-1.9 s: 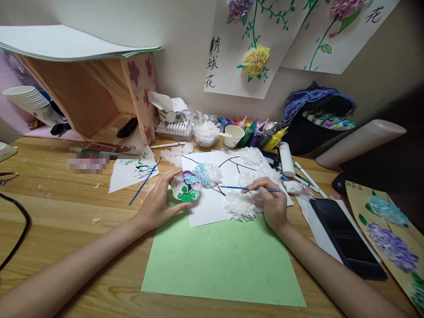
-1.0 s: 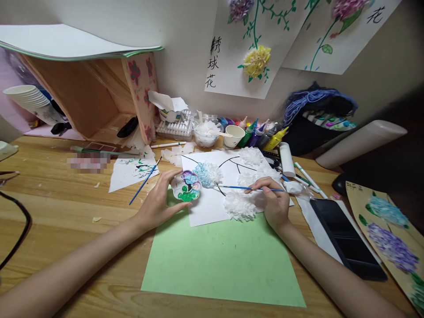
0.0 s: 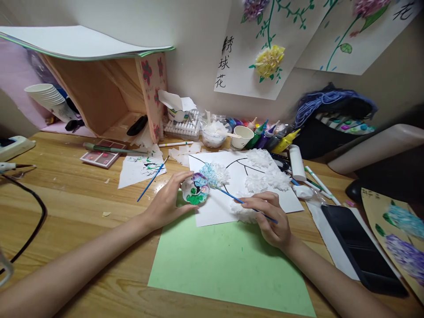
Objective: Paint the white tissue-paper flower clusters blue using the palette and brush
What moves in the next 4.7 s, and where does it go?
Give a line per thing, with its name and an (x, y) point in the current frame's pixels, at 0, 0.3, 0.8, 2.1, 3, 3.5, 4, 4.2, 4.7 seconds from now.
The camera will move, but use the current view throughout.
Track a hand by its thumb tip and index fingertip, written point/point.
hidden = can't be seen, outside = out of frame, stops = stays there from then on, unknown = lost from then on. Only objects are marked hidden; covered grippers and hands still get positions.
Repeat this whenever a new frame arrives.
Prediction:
blue paintbrush: (242, 202) (237, 202) (239, 206) (260, 193) (260, 191) (261, 192) (260, 199) (255, 200) (256, 200)
right hand: (255, 211)/(241, 206) (250, 212)/(236, 207) (252, 216)/(238, 211) (277, 195)/(268, 197) (277, 193)/(268, 195) (278, 194)/(268, 196) (276, 204)/(263, 205) stops

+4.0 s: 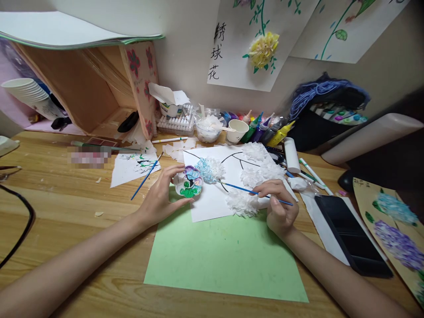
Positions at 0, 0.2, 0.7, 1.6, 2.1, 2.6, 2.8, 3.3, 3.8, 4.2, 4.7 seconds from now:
blue paintbrush: (254, 193) (249, 194) (251, 193) (251, 193) (253, 193) (253, 193) (252, 191) (254, 192) (245, 193) (235, 195) (235, 196)
right hand: (270, 197)/(258, 198) (265, 197)/(253, 199) (267, 197)/(255, 199) (266, 196)/(254, 197) (269, 197)/(257, 197) (270, 196)/(257, 196) (268, 195)/(256, 196) (269, 194)/(257, 196) (260, 201)/(245, 197) (249, 204)/(234, 198) (250, 203)/(234, 197)

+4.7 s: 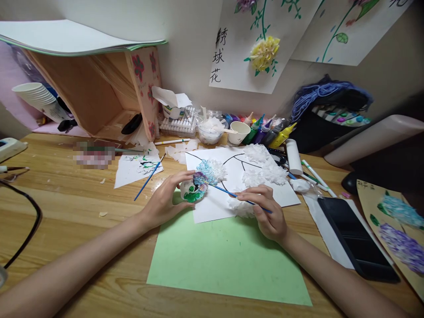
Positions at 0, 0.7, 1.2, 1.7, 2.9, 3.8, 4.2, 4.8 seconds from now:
blue paintbrush: (237, 197) (238, 197) (261, 183) (257, 188) (252, 195) (256, 196) (255, 195) (262, 198)
right hand: (252, 205)/(236, 198) (257, 204)/(240, 199) (287, 179)/(270, 185) (281, 187)/(260, 190) (267, 199)/(252, 197) (272, 202)/(256, 200) (271, 200)/(255, 199) (280, 205)/(261, 202)

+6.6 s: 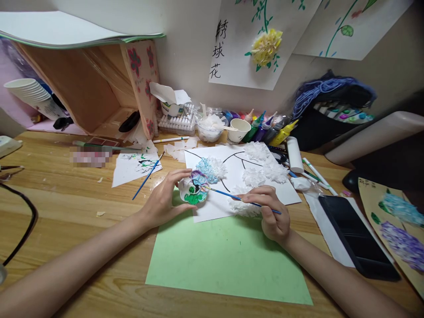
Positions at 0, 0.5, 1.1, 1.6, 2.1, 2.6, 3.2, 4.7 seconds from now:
blue paintbrush: (241, 200) (239, 199) (243, 199) (263, 182) (256, 183) (261, 183) (260, 184) (241, 200)
right hand: (262, 207)/(242, 200) (257, 207)/(237, 198) (261, 207)/(242, 199) (295, 182)/(275, 186) (281, 179)/(262, 185) (286, 180)/(265, 184) (283, 182)/(263, 187) (258, 210)/(241, 201)

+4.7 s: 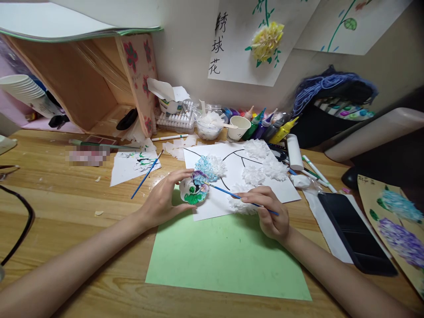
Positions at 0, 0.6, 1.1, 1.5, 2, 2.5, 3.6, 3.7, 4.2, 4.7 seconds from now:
blue paintbrush: (240, 198) (243, 196) (246, 196) (263, 183) (260, 182) (261, 184) (261, 185) (259, 184) (252, 196) (242, 195)
right hand: (258, 208)/(241, 200) (261, 205)/(244, 198) (266, 208)/(248, 200) (291, 183)/(274, 186) (284, 179)/(264, 185) (285, 183)/(265, 187) (281, 186)/(264, 187) (278, 185)/(262, 186) (270, 204)/(254, 199) (259, 206)/(245, 199)

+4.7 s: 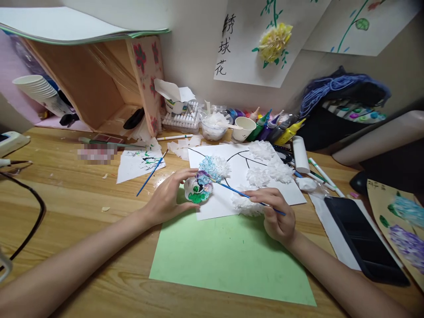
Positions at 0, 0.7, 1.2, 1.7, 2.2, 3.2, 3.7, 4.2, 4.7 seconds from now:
blue paintbrush: (246, 196) (246, 201) (248, 202) (246, 201) (269, 184) (266, 185) (263, 184) (246, 200) (243, 202)
right hand: (263, 207)/(250, 200) (266, 213)/(250, 205) (266, 213)/(250, 203) (264, 214)/(248, 205) (299, 183)/(280, 187) (289, 186)/(271, 189) (290, 185)/(272, 188) (266, 216)/(248, 205) (262, 216)/(244, 206)

